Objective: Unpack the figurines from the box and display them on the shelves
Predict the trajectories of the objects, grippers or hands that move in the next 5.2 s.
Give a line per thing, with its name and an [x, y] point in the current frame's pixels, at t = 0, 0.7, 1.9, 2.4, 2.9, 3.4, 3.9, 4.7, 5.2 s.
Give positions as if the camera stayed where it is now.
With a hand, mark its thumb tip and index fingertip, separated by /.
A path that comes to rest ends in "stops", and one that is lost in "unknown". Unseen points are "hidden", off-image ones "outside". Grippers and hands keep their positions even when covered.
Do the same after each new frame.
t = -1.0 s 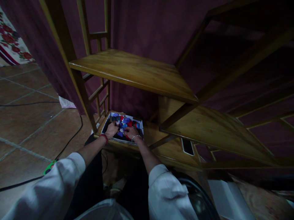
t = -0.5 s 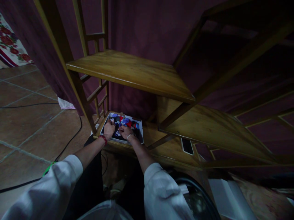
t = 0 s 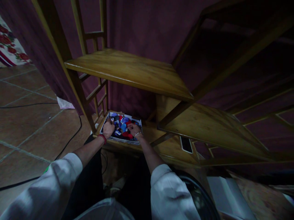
left hand: [114, 122]/[113, 121] [123, 128]/[124, 125] [130, 134]/[131, 134] [137, 137]/[138, 136] [140, 138]/[140, 138] [139, 138]/[139, 138] stops
right hand: [128, 128]/[126, 127] [131, 132]/[127, 131] [132, 139]/[130, 136] [137, 148]/[136, 141] [151, 164]/[149, 156] outside/[191, 215] outside/[189, 215] outside [160, 186]/[160, 179]

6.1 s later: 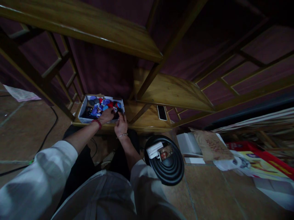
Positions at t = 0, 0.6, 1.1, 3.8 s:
left hand: [114, 112]/[116, 112] [111, 113]/[115, 109] [110, 111]/[112, 109] [98, 111]/[98, 109]
right hand: [119, 121]/[118, 112] [114, 112]/[113, 107] [113, 110]/[113, 107] [99, 111]/[95, 106]

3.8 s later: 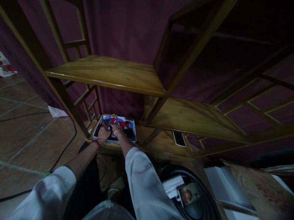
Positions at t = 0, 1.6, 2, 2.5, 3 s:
left hand: [110, 131]/[110, 128] [117, 131]/[116, 128] stops
right hand: [111, 130]/[108, 126] [121, 134]/[120, 132] [121, 133]/[120, 130] [125, 129]/[122, 128] [123, 133]/[122, 133]

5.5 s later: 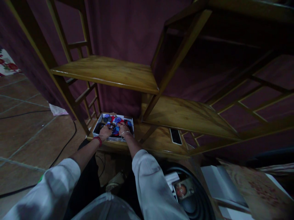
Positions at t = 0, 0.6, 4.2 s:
right hand: [120, 131]/[117, 124] [122, 129]/[122, 127] [120, 131]/[120, 130]

